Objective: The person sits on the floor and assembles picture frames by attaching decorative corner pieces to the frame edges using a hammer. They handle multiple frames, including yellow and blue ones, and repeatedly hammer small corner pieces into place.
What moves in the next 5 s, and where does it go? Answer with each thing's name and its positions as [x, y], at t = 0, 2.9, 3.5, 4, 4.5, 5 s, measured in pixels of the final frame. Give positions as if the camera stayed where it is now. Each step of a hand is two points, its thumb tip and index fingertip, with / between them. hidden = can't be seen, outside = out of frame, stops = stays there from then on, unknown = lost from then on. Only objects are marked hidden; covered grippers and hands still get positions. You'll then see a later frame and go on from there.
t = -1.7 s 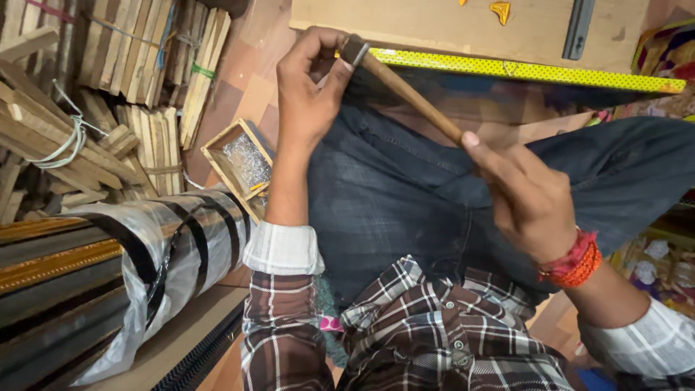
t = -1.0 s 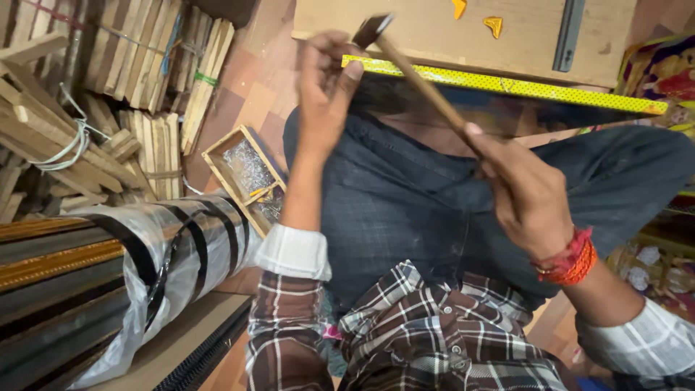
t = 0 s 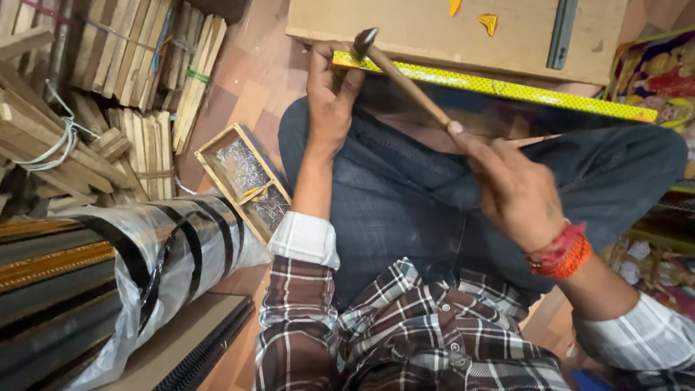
wooden-handled hammer: [426, 103] [460, 253] stops
blue-edged picture frame: hidden outside outside outside [418, 61] [358, 69]
gold corner piece: [489, 23] [489, 23] [489, 23] [522, 37] [561, 53] [507, 31]

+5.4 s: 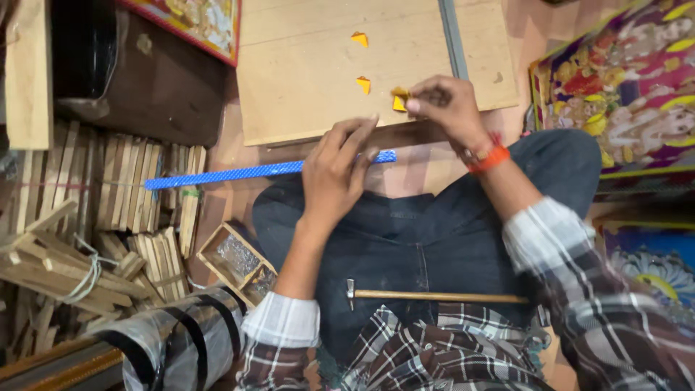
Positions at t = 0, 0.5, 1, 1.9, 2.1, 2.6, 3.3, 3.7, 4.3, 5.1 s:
wooden-handled hammer: [437, 296] [437, 296] [437, 296] [437, 296] [437, 296] [437, 296] [437, 296] [437, 296] [437, 296] [452, 208]
gold corner piece: [400, 92] [381, 129] [375, 130] [391, 149] [383, 143] [382, 139] [382, 144] [384, 149] [389, 156] [389, 150]
left hand: [374, 152]/[374, 116] [375, 139]/[371, 127] [369, 144]/[365, 127] [361, 157]/[367, 132] [291, 169]/[284, 155] [248, 249]/[248, 242] [240, 252]/[238, 249] [252, 213]/[248, 204] [375, 162]/[380, 153] [382, 152]/[378, 149]
right hand: [407, 104]/[410, 94] [390, 132]/[389, 120] [382, 134]/[383, 124] [395, 152]/[398, 141] [392, 148]/[391, 140] [391, 145]/[398, 141] [395, 147]/[393, 143] [396, 153]/[394, 148] [407, 204]/[401, 188] [470, 242]/[466, 211]

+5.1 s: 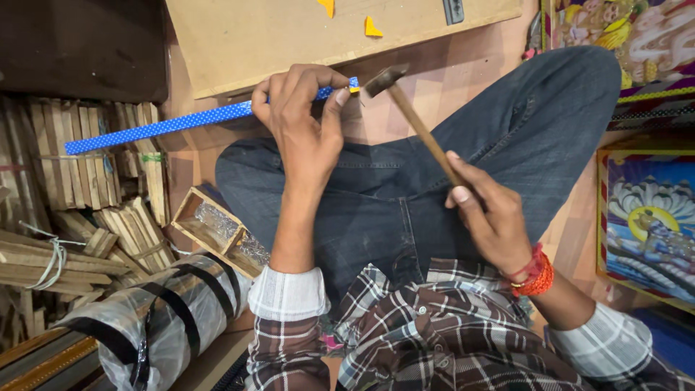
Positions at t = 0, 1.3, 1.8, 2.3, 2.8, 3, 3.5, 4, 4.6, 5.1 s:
wooden-handled hammer: [437, 152] [426, 136] [479, 142] [445, 135] [429, 128] [428, 135] [444, 145] [317, 92] [173, 61] [172, 69]
blue-edged picture frame: [217, 119] [211, 125] [214, 127] [213, 128] [207, 132] [205, 133] [204, 133] [304, 78] [312, 101] [313, 104]
gold corner piece: [354, 89] [345, 96] [348, 92] [348, 92] [347, 93] [347, 95] [346, 92] [139, 72] [158, 101] [155, 108]
left hand: [345, 92]/[340, 88] [347, 98]/[324, 70] [345, 98]/[318, 72] [346, 99]/[319, 73] [344, 100]/[319, 65] [356, 98]/[334, 77] [360, 94]/[335, 78] [153, 79]/[156, 68] [187, 164]/[173, 156] [223, 209]/[222, 204]
right hand: [456, 190]/[452, 155] [471, 179]/[460, 151] [490, 177]/[471, 146] [481, 174]/[452, 141] [473, 173]/[447, 138] [472, 176]/[447, 141] [468, 184]/[460, 146] [332, 164]/[310, 130] [190, 107]/[194, 94] [188, 110]/[190, 99]

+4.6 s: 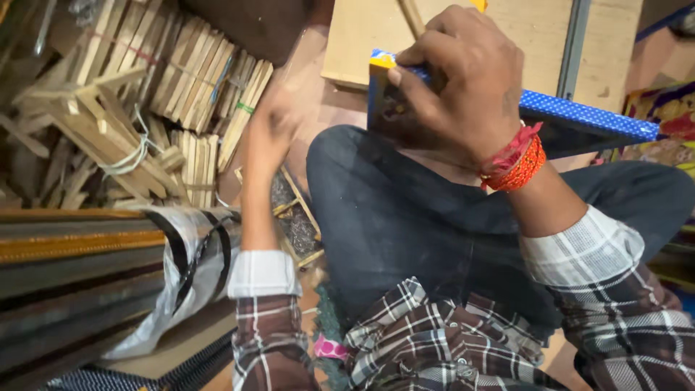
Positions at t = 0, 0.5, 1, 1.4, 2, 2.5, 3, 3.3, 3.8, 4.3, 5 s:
wooden-handled hammer: [424, 39] [418, 45] [413, 49] [416, 58] [473, 141] [527, 136] [519, 122] [593, 121] [501, 120] [496, 125] [478, 251]
blue-edged picture frame: [513, 113] [514, 116] [509, 120] [519, 126] [504, 119] [499, 123] [502, 119] [499, 119] [502, 113] [502, 118] [441, 107]
gold corner piece: [382, 62] [377, 66] [375, 75] [385, 89] [362, 85] [365, 86] [383, 78] [381, 75] [384, 70] [385, 76] [322, 64]
left hand: [296, 127]/[284, 115] [284, 181]/[284, 177] [314, 113]/[310, 107] [382, 85]/[376, 77] [378, 83]/[373, 78] [381, 85]/[370, 71] [396, 90]/[389, 70] [396, 85]/[390, 67] [398, 84]/[392, 63] [399, 87]/[393, 69] [328, 67]/[328, 58]
right hand: [401, 77]/[416, 69] [399, 79]/[410, 71] [396, 88]/[408, 80] [406, 93]/[414, 57] [535, 200]/[513, 152] [557, 199]/[535, 147] [567, 191]/[550, 141] [558, 192]/[525, 141] [575, 188]/[554, 148] [570, 183]/[544, 134] [515, 271]/[502, 247]

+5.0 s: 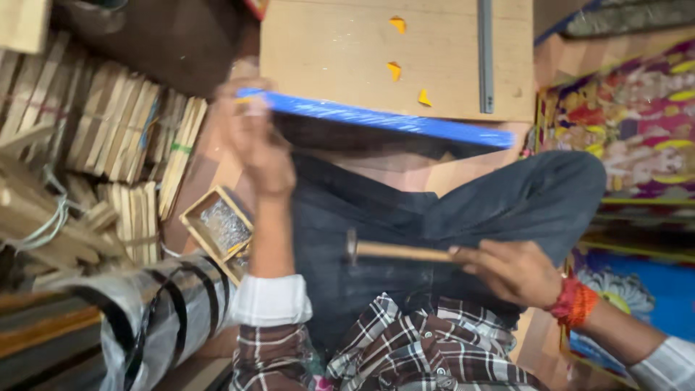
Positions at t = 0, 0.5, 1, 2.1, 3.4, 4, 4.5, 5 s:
wooden-handled hammer: [437, 255] [445, 269] stops
blue-edged picture frame: [376, 126] [343, 137] [355, 115] [348, 116] [360, 102] [367, 101] [339, 92] [360, 107]
gold corner piece: [250, 99] [239, 93] [224, 85] [239, 83] [258, 53] [270, 23] [227, 54] [258, 73]
gold corner piece: [425, 99] [430, 95] [474, 78] [473, 96] [473, 105] [468, 117] [455, 120] [475, 131]
left hand: [256, 101]/[255, 91] [293, 118]/[305, 95] [438, 107]/[461, 58] [439, 107]/[464, 75] [209, 163]/[197, 160] [228, 195]/[219, 194] [420, 134]/[423, 126] [449, 129]/[453, 122]
right hand: [473, 268]/[457, 247] [429, 101]/[428, 88] [479, 86]/[481, 85] [467, 104]/[488, 85] [466, 120]/[475, 114] [461, 135]/[471, 127] [450, 132]/[464, 127] [447, 226]/[445, 196]

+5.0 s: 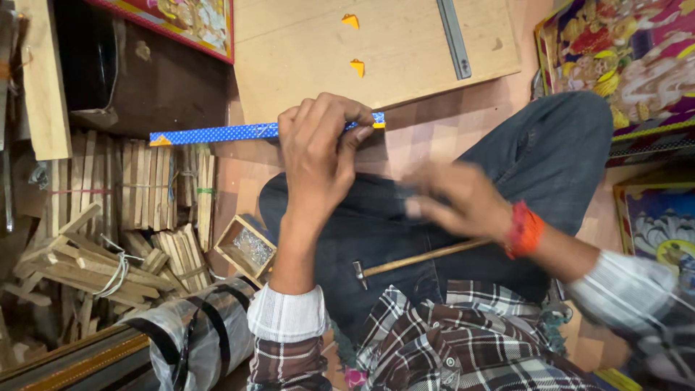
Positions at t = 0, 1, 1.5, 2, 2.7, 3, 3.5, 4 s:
wooden-handled hammer: [434, 254] [454, 187] [503, 160] [479, 155] [508, 135] [494, 141] [493, 153] [510, 138]
gold corner piece: [378, 125] [378, 126] [377, 126] [370, 118] [370, 118] [369, 118] [368, 121] [347, 115]
left hand: [365, 127]/[362, 120] [370, 129]/[362, 125] [371, 126]/[363, 120] [368, 129]/[346, 96] [369, 128]/[342, 93] [370, 128]/[342, 95] [381, 130]/[361, 112] [361, 126]/[338, 110]
right hand: [415, 211]/[402, 184] [477, 232]/[472, 194] [538, 196]/[520, 171] [543, 203]/[515, 168] [548, 186]/[526, 147] [537, 181]/[511, 149] [533, 197]/[518, 159] [528, 195]/[535, 149]

